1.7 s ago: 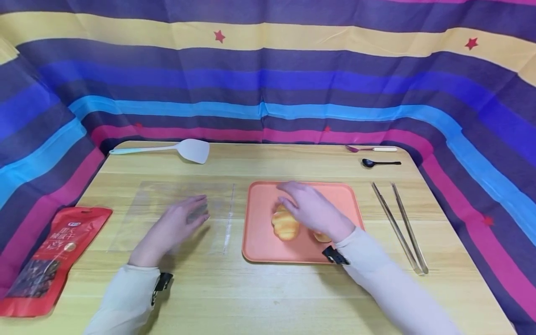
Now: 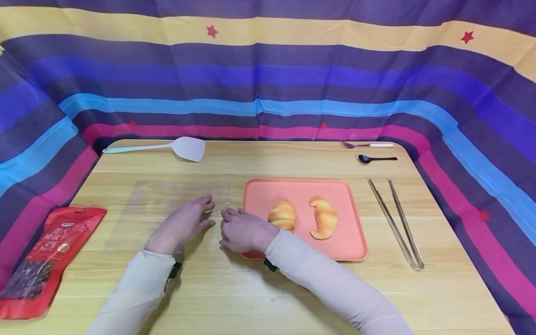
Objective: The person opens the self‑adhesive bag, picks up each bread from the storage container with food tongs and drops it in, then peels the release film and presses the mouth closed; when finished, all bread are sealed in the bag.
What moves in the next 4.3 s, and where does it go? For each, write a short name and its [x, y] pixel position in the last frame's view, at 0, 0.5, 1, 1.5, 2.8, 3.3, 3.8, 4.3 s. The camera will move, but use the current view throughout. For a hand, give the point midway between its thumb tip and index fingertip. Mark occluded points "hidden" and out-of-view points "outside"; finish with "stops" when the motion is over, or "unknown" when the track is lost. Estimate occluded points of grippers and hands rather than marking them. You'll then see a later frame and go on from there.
left hand: [211, 215] [203, 215] [210, 213] [208, 210] [194, 194] [198, 201] stops

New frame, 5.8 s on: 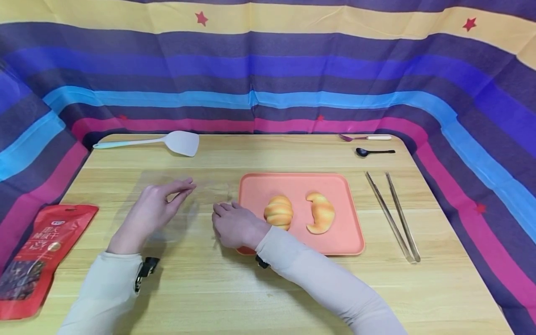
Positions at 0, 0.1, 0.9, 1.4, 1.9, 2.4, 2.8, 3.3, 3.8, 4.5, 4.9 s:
metal food tongs: [395, 219] [395, 219] [395, 219] [393, 214] [391, 210] [389, 211] [390, 203] [386, 200] [370, 220] [366, 221] [362, 209]
crescent-shaped croissant bread: [322, 213] [322, 213] [322, 213] [322, 213] [322, 213] [322, 213] [322, 213] [322, 213] [322, 213] [321, 214] [316, 202]
right hand: [211, 224] [213, 222] [276, 187] [348, 185] [392, 210] [396, 224] [400, 213] [398, 213] [386, 232] [382, 234] [381, 221]

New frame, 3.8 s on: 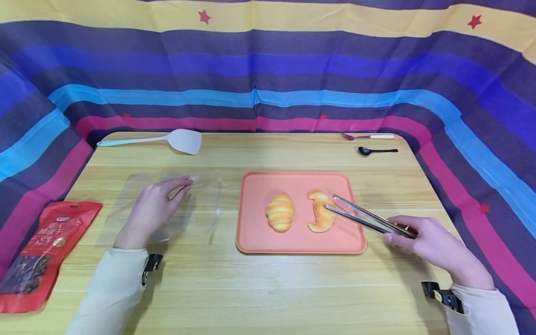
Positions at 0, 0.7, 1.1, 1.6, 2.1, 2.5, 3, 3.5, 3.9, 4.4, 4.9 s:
clear plastic self-adhesive bag: [165, 209] [167, 209] [167, 210] [169, 211] [169, 211] [170, 210] [171, 209] [172, 209] [175, 209] stops
metal food tongs: [372, 219] [368, 220] [364, 208] [337, 197] [316, 193] [296, 190] [272, 194] [253, 197] [244, 197] [235, 197] [227, 198]
crescent-shaped croissant bread: [323, 212] [322, 212] [317, 200] [291, 195] [271, 196] [252, 196] [231, 202] [215, 209] [209, 211] [199, 214] [191, 217]
left hand: [186, 186] [186, 186] [186, 186] [188, 186] [189, 187] [188, 187] [190, 189] [193, 191] stops
right hand: [388, 231] [384, 233] [382, 220] [356, 205] [333, 199] [315, 196] [291, 196] [272, 202] [264, 203] [254, 202] [245, 203]

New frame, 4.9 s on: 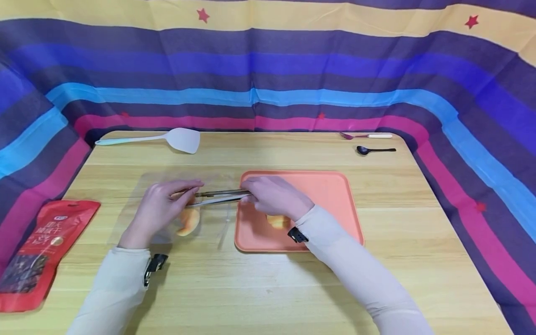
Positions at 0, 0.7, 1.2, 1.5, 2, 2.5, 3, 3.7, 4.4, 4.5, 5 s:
clear plastic self-adhesive bag: [176, 208] [175, 202] [173, 197] [177, 202] [179, 206] stops
metal food tongs: [225, 196] [217, 195] [213, 193] [212, 194] [222, 193] [247, 189] [284, 188] [322, 201] [327, 221] stops
crescent-shaped croissant bread: [189, 216] [179, 222] [185, 219] [189, 218] stops
right hand: [244, 202] [231, 200] [224, 200] [222, 201] [233, 198] [263, 194] [302, 193] [340, 215] [346, 233] stops

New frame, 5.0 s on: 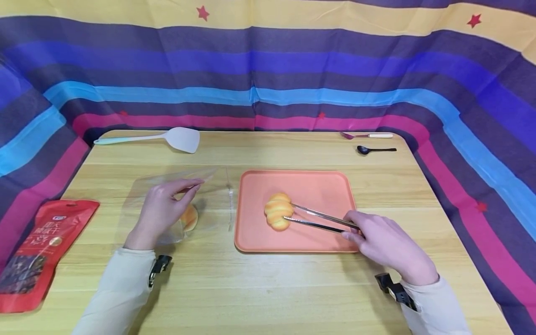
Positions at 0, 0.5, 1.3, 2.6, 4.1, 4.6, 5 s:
metal food tongs: [330, 221] [335, 214] [320, 204] [275, 199] [240, 199] [235, 197] [232, 198]
oval striped bread roll: [279, 211] [280, 210] [263, 201] [223, 196] [193, 203] [189, 205] [188, 207]
right hand: [346, 235] [348, 222] [333, 210] [285, 208] [253, 206] [250, 204] [245, 204]

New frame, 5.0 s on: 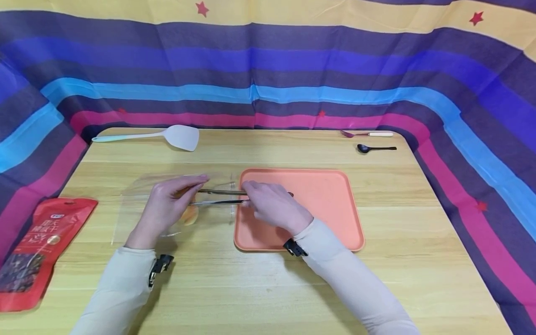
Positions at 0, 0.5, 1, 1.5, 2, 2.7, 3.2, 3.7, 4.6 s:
metal food tongs: [231, 196] [224, 201] [228, 200] [248, 196] [277, 195] [319, 189] [359, 186] [388, 191] [396, 201]
oval striped bread roll: [187, 206] [184, 212] [180, 219] stops
right hand: [244, 203] [232, 205] [238, 205] [263, 200] [289, 201] [331, 198] [370, 198] [396, 205] [411, 211]

